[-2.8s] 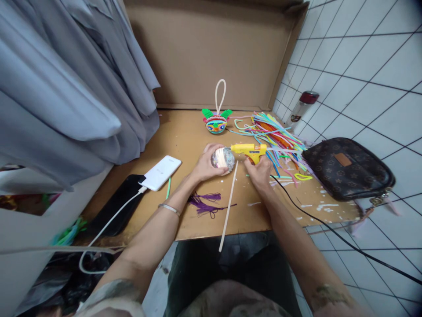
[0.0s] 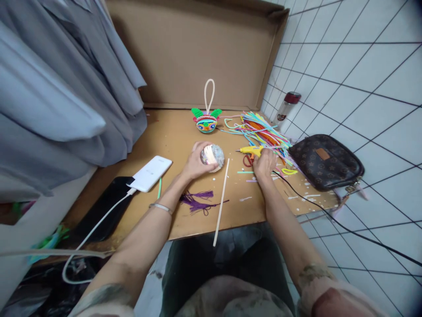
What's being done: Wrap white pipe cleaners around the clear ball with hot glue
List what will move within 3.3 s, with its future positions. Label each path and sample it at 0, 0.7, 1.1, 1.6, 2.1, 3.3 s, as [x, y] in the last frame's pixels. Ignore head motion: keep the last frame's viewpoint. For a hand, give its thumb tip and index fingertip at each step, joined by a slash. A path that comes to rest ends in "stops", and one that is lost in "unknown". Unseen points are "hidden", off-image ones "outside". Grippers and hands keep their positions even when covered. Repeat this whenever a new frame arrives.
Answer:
white pipe cleaner: [222, 200] [211, 207] [252, 160] [240, 195] [238, 200] [228, 207]
right hand: [256, 155]/[258, 151] [227, 169]/[223, 171] [238, 147]/[235, 147] [222, 156]/[217, 154] [221, 158]/[214, 156] [217, 159]/[211, 156]

